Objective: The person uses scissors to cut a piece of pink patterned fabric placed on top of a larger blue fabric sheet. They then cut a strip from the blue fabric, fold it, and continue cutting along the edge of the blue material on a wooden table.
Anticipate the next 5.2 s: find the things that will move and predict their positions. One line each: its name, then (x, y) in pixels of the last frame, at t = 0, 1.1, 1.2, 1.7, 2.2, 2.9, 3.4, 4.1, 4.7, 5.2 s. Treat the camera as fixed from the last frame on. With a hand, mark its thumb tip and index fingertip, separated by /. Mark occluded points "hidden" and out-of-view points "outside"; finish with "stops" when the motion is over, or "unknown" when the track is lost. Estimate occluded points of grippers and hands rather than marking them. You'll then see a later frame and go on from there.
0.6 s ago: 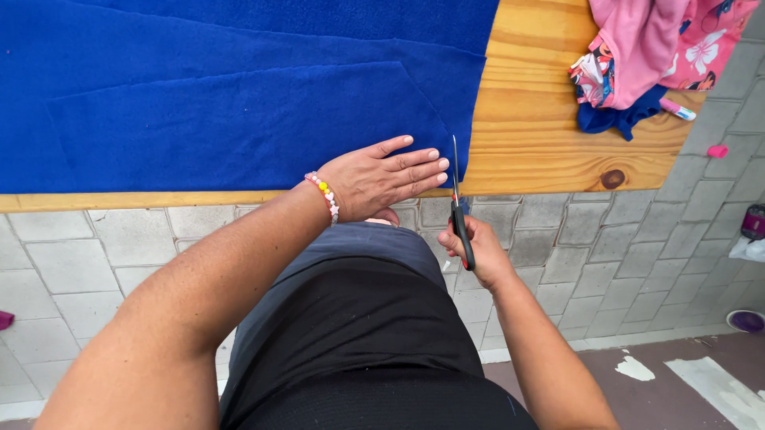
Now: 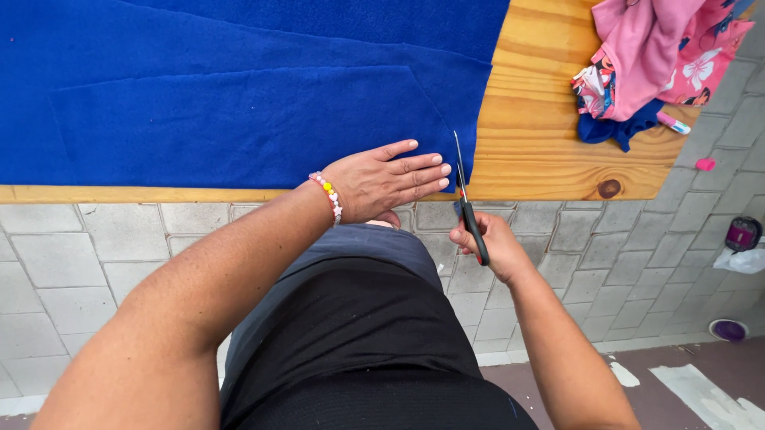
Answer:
black-handled scissors: (465, 198) (468, 185) (470, 184) (471, 177) (472, 170) (471, 154) (466, 146) (460, 139) (452, 132) (447, 126)
right hand: (444, 232)/(457, 234) (454, 220)/(470, 227) (456, 220)/(472, 225) (457, 214)/(473, 216) (462, 209)/(478, 212) (464, 196)/(483, 198) (458, 189)/(480, 191) (455, 181)/(479, 190) (441, 173)/(464, 185) (437, 166)/(460, 180)

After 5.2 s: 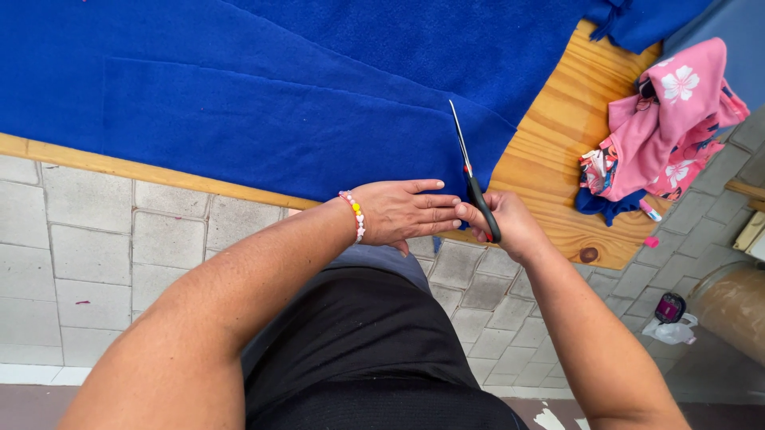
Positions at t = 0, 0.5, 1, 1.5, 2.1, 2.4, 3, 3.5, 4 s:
black-handled scissors: (470, 173) (464, 171) (463, 169) (462, 164) (463, 159) (493, 165) (489, 133) stops
left hand: (400, 257)/(460, 223) (395, 221)/(438, 153) (386, 217)/(434, 145) (384, 216)/(433, 145) (382, 216)/(431, 145) (386, 225)/(435, 148) (409, 233)/(450, 152) stops
right hand: (453, 208)/(470, 224) (446, 206)/(461, 221) (442, 202)/(460, 221) (439, 194)/(457, 216) (441, 193)/(460, 214) (487, 211)/(514, 204) (507, 177)/(534, 149) (512, 167)/(542, 142) (509, 173)/(535, 142)

